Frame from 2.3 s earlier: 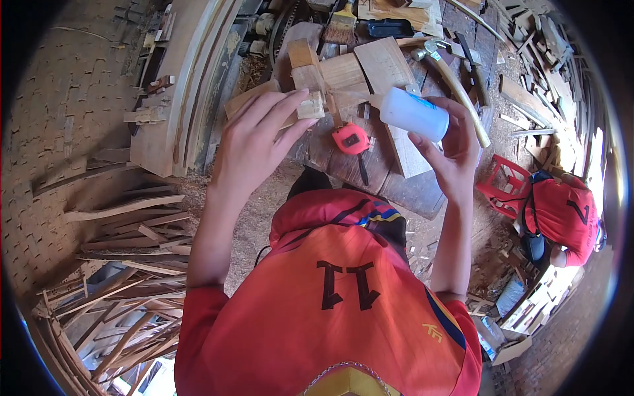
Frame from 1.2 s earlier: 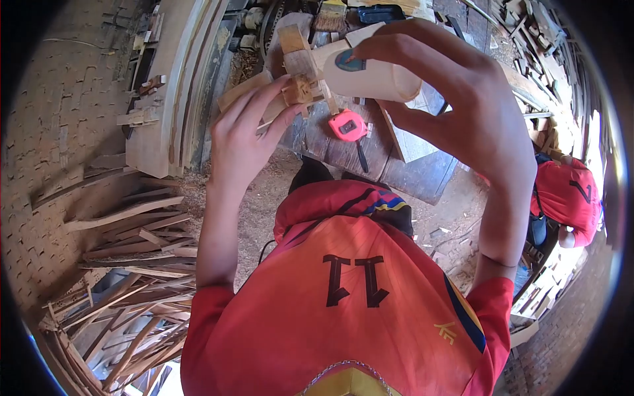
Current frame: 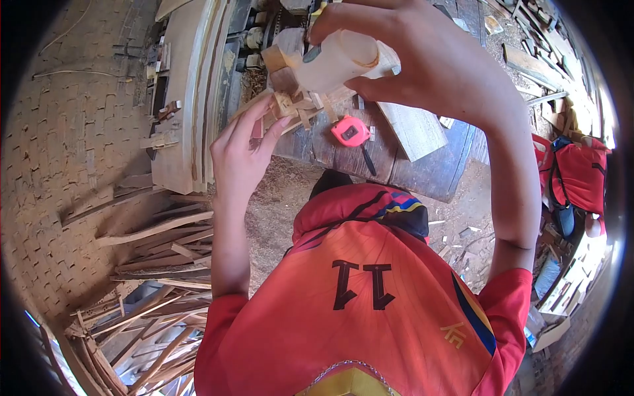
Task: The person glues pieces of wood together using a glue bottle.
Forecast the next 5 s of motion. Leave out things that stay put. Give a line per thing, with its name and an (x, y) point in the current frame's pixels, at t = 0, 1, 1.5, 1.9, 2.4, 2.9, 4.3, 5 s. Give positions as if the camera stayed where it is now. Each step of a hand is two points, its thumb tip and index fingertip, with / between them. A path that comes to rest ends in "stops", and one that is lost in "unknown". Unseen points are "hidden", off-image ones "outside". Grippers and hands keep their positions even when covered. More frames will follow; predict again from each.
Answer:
white plastic glue bottle: (335, 61) (316, 73) (303, 75) (342, 63) (368, 61) (370, 64) (463, 150) (461, 150)
shaped wooden assembly: (284, 79) (294, 104) (306, 109) (297, 86) (296, 79) (300, 82) (310, 85) (279, 86)
left hand: (282, 120)/(267, 98) (275, 121)/(261, 96) (282, 119)/(268, 94) (290, 116)/(278, 89) (286, 118)/(275, 88) (290, 122)/(283, 92) (291, 122)/(286, 94) (291, 122)/(281, 100)
right hand: (357, 87)/(323, 35) (358, 86)/(289, 60) (341, 89)/(270, 70) (391, 81)/(336, 53) (399, 84)/(368, 49) (399, 91)/(375, 58) (448, 156)/(471, 147) (312, 132)/(322, 111)

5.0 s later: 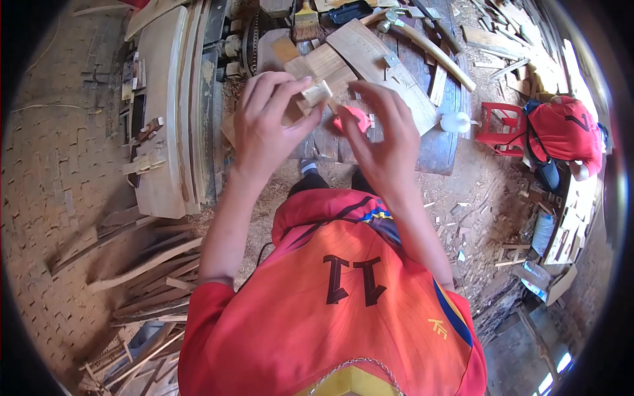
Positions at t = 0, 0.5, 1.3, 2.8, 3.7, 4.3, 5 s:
small wooden block: (316, 95) (304, 84) (317, 74) (500, 189) (416, 166) (399, 155) (397, 158)
shaped wooden assembly: (303, 69) (279, 62) (285, 68) (463, 160) (374, 164) (352, 152) (348, 156)
left hand: (315, 106)/(308, 83) (309, 105)/(296, 83) (259, 135)/(243, 103) (379, 150)/(375, 127) (314, 164)/(308, 152) (292, 153)/(286, 145) (375, 173)/(374, 149)
right hand: (344, 111)/(355, 89) (298, 98)/(313, 83) (299, 97)/(317, 77) (478, 189)/(506, 186) (400, 177)/(413, 161) (384, 163)/(391, 147) (391, 174)/(391, 153)

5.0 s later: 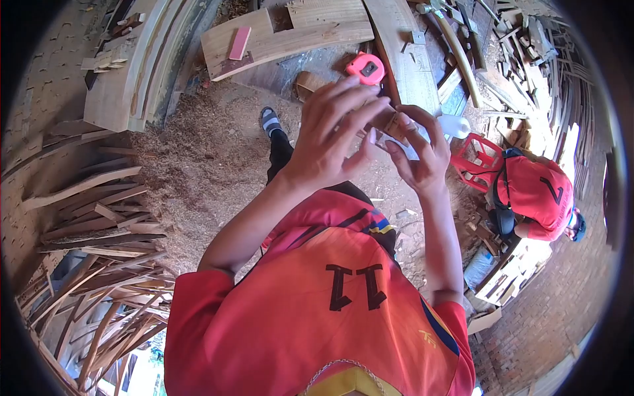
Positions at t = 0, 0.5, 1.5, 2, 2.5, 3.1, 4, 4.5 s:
small wooden block: (399, 126) (399, 127) (401, 125) (401, 127) (398, 126) (399, 128) (452, 170) (458, 205)
shaped wooden assembly: (342, 102) (347, 104) (345, 98) (346, 98) (345, 96) (345, 95) (354, 106) (354, 106)
left hand: (370, 131)/(385, 99) (281, 101)/(273, 73) (364, 143)/(382, 126) (364, 141)/(379, 125) (362, 137)/(381, 119) (363, 138)/(382, 119) (432, 187)/(446, 140) (437, 219)/(468, 186)
right hand: (381, 142)/(398, 115) (397, 139)/(402, 118) (396, 139)/(410, 112) (395, 139)/(410, 114) (395, 142)/(406, 115) (393, 143)/(408, 118) (472, 178)/(442, 157) (489, 200)/(469, 196)

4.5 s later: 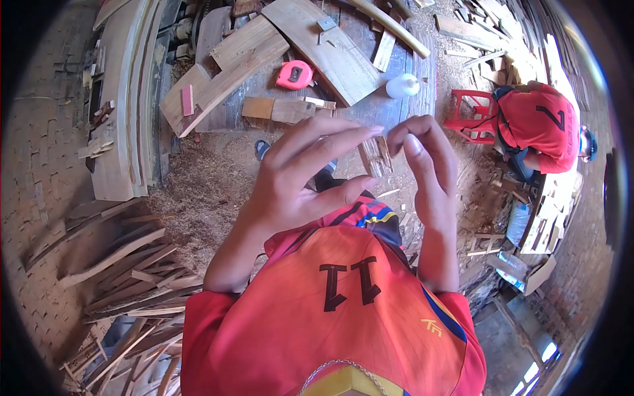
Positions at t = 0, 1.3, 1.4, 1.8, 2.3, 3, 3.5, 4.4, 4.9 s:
small wooden block: (374, 156) (356, 177) (337, 172) (243, 160) (186, 76) (289, 9) stops
wooden-handled chisel: (400, 7) (400, 7) (400, 7) (400, 7) outside outside outside outside outside
left hand: (362, 180)/(369, 132) (351, 188)/(351, 154) (339, 185)/(331, 145) (257, 173)/(227, 131) (191, 85)/(181, 65) (292, 18)/(293, 0) (285, 15)/(285, 2) stops
right hand: (409, 135)/(393, 142) (367, 160)/(367, 171) (371, 146)/(362, 153) (353, 9)/outside outside outside outside outside outside

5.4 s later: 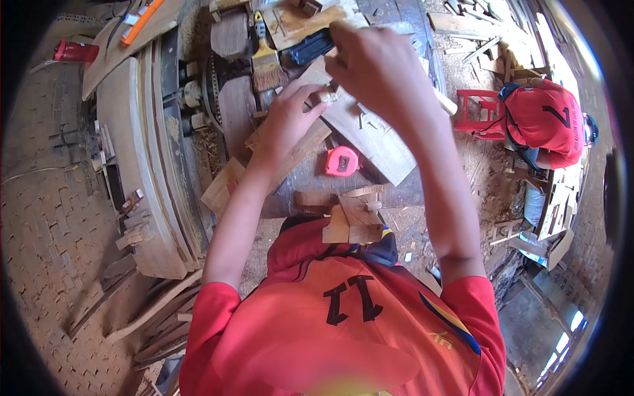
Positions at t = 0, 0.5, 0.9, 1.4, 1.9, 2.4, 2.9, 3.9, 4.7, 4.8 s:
wooden-handled chisel: (337, 75) (340, 63) (342, 61) (341, 69) (339, 79) (372, 76) (367, 73) (350, 70) (346, 74) (336, 83)
left hand: (326, 104)/(320, 85) (345, 89)/(339, 74) (343, 85)/(340, 74) (342, 93)/(339, 76) (343, 90)/(333, 73) (326, 107)/(321, 87) (325, 108)/(318, 89) (344, 102)/(338, 83) (340, 92)/(339, 82) (336, 96)/(337, 83)
right hand: (331, 56)/(348, 51) (361, 43)/(358, 13) (393, 17)/(401, 10) (272, 6)/(287, 2) (333, 67)/(358, 54) (383, 68)/(404, 64) (370, 69)/(387, 61) (351, 62)/(372, 56) (290, 28)/(308, 22) (262, 40)/(280, 30)

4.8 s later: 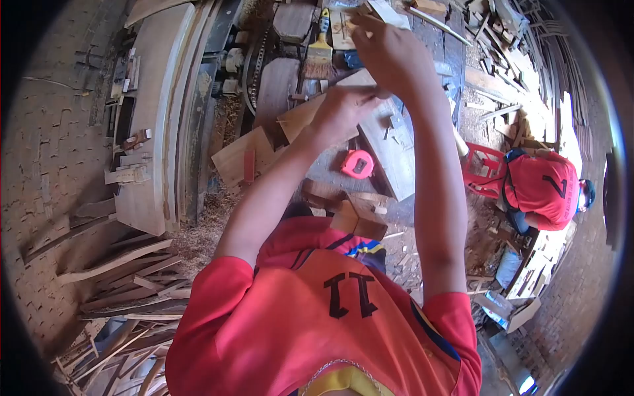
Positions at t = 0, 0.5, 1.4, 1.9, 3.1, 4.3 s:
wooden-handled chisel: (382, 92) (404, 99) (409, 99) (397, 94) (394, 102) (388, 103)
left hand: (381, 102)/(385, 92) (360, 111)/(356, 87) (363, 111)/(357, 94) (363, 110)/(356, 95) (358, 116)/(355, 99) (358, 116)/(352, 101)
right hand: (349, 31)/(360, 30) (411, 96)/(420, 84) (418, 96)/(426, 95) (405, 90)/(410, 86) (408, 104)/(411, 103) (400, 102)/(406, 103)

